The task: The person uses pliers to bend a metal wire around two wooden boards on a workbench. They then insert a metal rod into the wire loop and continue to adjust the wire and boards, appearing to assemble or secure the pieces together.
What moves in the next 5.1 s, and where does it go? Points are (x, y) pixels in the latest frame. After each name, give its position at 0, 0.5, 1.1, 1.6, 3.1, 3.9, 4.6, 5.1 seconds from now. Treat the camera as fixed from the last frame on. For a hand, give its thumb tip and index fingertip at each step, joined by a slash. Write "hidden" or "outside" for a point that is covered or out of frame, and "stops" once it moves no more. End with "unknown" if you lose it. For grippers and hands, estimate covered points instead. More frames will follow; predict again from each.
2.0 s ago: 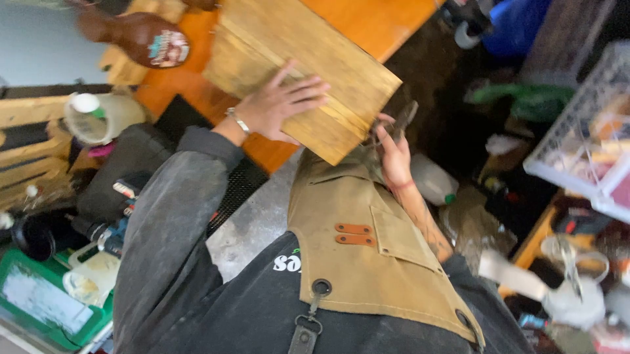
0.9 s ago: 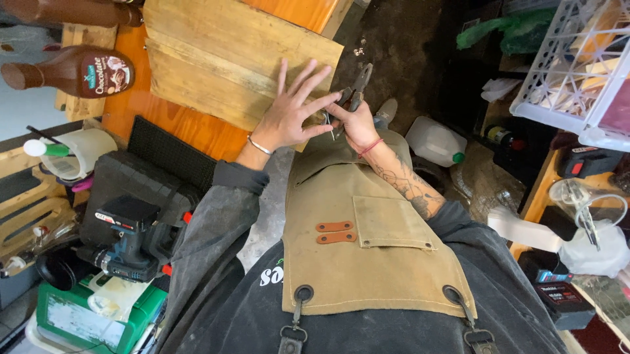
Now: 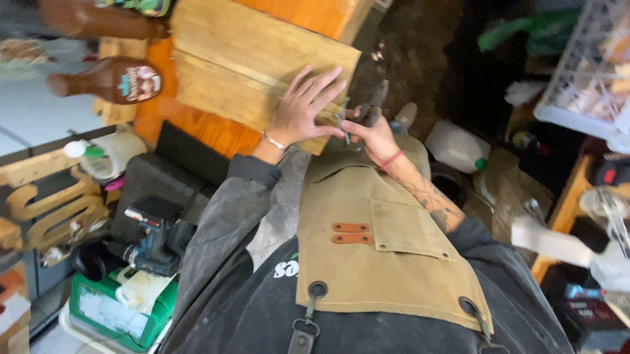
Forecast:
wide wooden board: (268, 44) (256, 44) (260, 57) (257, 56) (261, 48) (260, 49) (252, 52) (249, 54)
narrow wooden board: (252, 100) (250, 105) (249, 109) (246, 104) (243, 109) stops
bent metal wire: (345, 123) (339, 121) (337, 136) (338, 127) (338, 123) (341, 121) (338, 121) (336, 120)
left hand: (346, 137)/(347, 82) (326, 109)/(317, 34) (325, 93)/(317, 42) (333, 156)/(350, 95) (347, 131)/(354, 117) (346, 143)/(338, 54) (344, 134)/(332, 54) (340, 132)/(338, 57)
right hand: (341, 123)/(353, 118) (345, 122)/(355, 120) (343, 132)/(354, 127) (341, 132)/(349, 125) (339, 127)/(344, 129) (339, 129)/(348, 123) stops

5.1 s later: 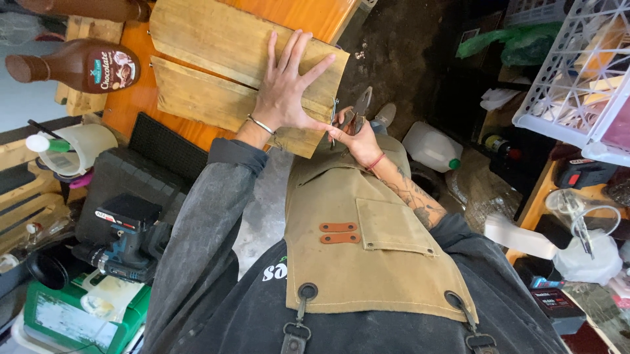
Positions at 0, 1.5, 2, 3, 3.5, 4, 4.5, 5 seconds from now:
wide wooden board: (248, 47) (258, 60) (257, 69) (257, 69) (260, 68) (243, 47) (228, 54) (211, 54)
narrow wooden board: (234, 105) (236, 116) (240, 112) (244, 112) (243, 114) (263, 103) (249, 106) (245, 101)
pliers: (358, 112) (351, 118) (358, 111) (376, 69) (385, 8) outside outside (251, 20)
bent metal wire: (334, 120) (368, 122) (353, 136) (265, 184) stops
left hand: (336, 132)/(337, 55) (337, 111)/(336, 45) (324, 94)/(290, 42) (294, 141)/(277, 141) (304, 137)/(293, 139) (335, 113)/(322, 111) (300, 129)/(295, 139) (322, 121)/(294, 88)
right hand: (330, 129)/(339, 123) (322, 125)/(334, 124) (329, 128)/(337, 125) (352, 74)/(359, 77) (348, 37)/(364, 26) outside (313, 5)/outside (267, 61)/(254, 4)

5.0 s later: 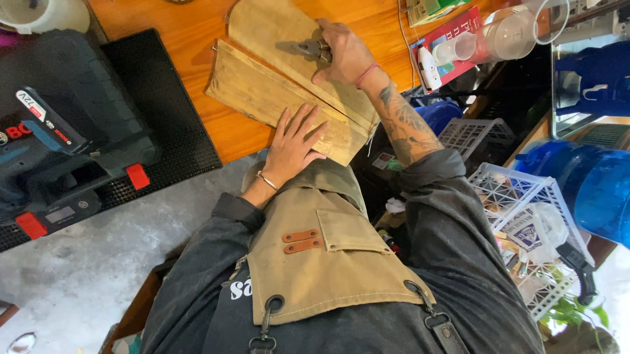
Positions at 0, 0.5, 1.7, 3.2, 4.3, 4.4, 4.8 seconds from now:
wide wooden board: (303, 53) (298, 56) (295, 33) (289, 33) (296, 33) stops
narrow wooden board: (285, 102) (292, 111) (316, 89) (309, 89) (315, 82) stops
pliers: (317, 50) (303, 59) (288, 40) (259, 42) (286, 47) stops
left hand: (326, 157)/(329, 121) (343, 149)/(337, 114) (366, 93)/(355, 63) (336, 109)/(327, 79) (341, 103)/(335, 73) stops
right hand: (308, 85)/(325, 43) (309, 83)/(300, 42) (309, 46)/(277, 25) (265, 54)/(259, 29) (361, 66)/(361, 52) (393, 81)/(396, 70) (400, 83)/(415, 66)

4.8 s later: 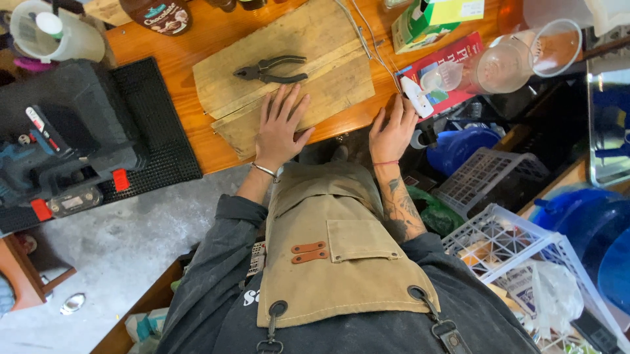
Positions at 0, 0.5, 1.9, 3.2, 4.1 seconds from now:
long metal wire: (378, 47) (378, 47) (366, 101) (195, 125) (178, 119)
left hand: (316, 126)/(310, 96) (331, 139)/(326, 110) (258, 178)/(265, 174) (194, 105)/(188, 99) (204, 126)/(203, 122)
right hand: (385, 108)/(399, 93) (384, 118)/(396, 102) (351, 165)/(350, 160) (234, 171)/(239, 180) (215, 155)/(218, 176)

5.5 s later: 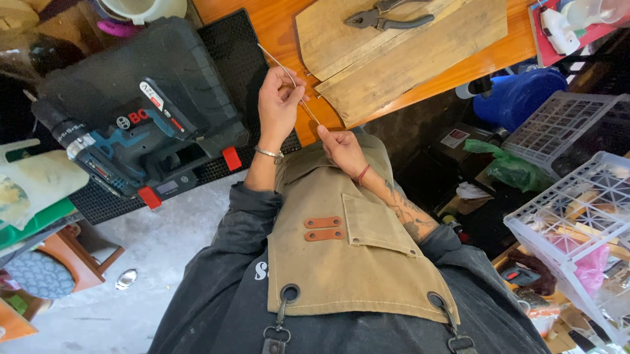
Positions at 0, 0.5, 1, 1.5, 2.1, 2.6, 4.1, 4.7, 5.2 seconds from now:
long metal wire: (292, 84) (304, 82) (304, 87) (297, 88) (293, 93) (295, 92) (296, 114) (301, 105) (306, 114)
left hand: (302, 88)/(295, 76) (318, 106)/(317, 95) (321, 110)/(317, 101) (317, 117)/(315, 111) (317, 114)/(314, 112) (304, 84)/(296, 72) (313, 121)/(298, 119) (316, 105)/(305, 111) (306, 99)/(296, 106)
right hand: (320, 124)/(331, 154) (318, 119)/(326, 146) (318, 121)/(327, 148) (312, 126)/(329, 149) (315, 124)/(326, 149) (312, 125)/(327, 147) (321, 124)/(348, 162) (325, 111)/(346, 150) (308, 105)/(328, 136)

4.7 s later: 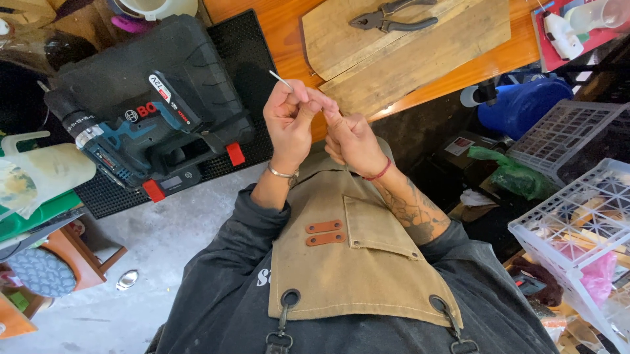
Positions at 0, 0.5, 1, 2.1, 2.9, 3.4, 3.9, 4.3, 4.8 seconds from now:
long metal wire: (305, 98) (309, 110) (305, 97) (314, 79) (311, 77) (313, 75) (316, 74) (316, 69) (317, 74)
left hand: (319, 97)/(309, 103) (310, 94)/(300, 100) (298, 73)/(295, 63) (309, 44)/(307, 38) (296, 45)/(297, 49) (306, 45)/(303, 41) (308, 40)/(307, 40) (296, 42)/(298, 42) (319, 66)/(308, 41)
right hand: (329, 106)/(348, 145) (312, 101)/(331, 132) (318, 120)/(319, 133) (341, 122)/(354, 147) (329, 124)/(345, 143) (335, 120)/(349, 139) (331, 118)/(348, 140) (330, 117)/(348, 139) (334, 117)/(353, 138)

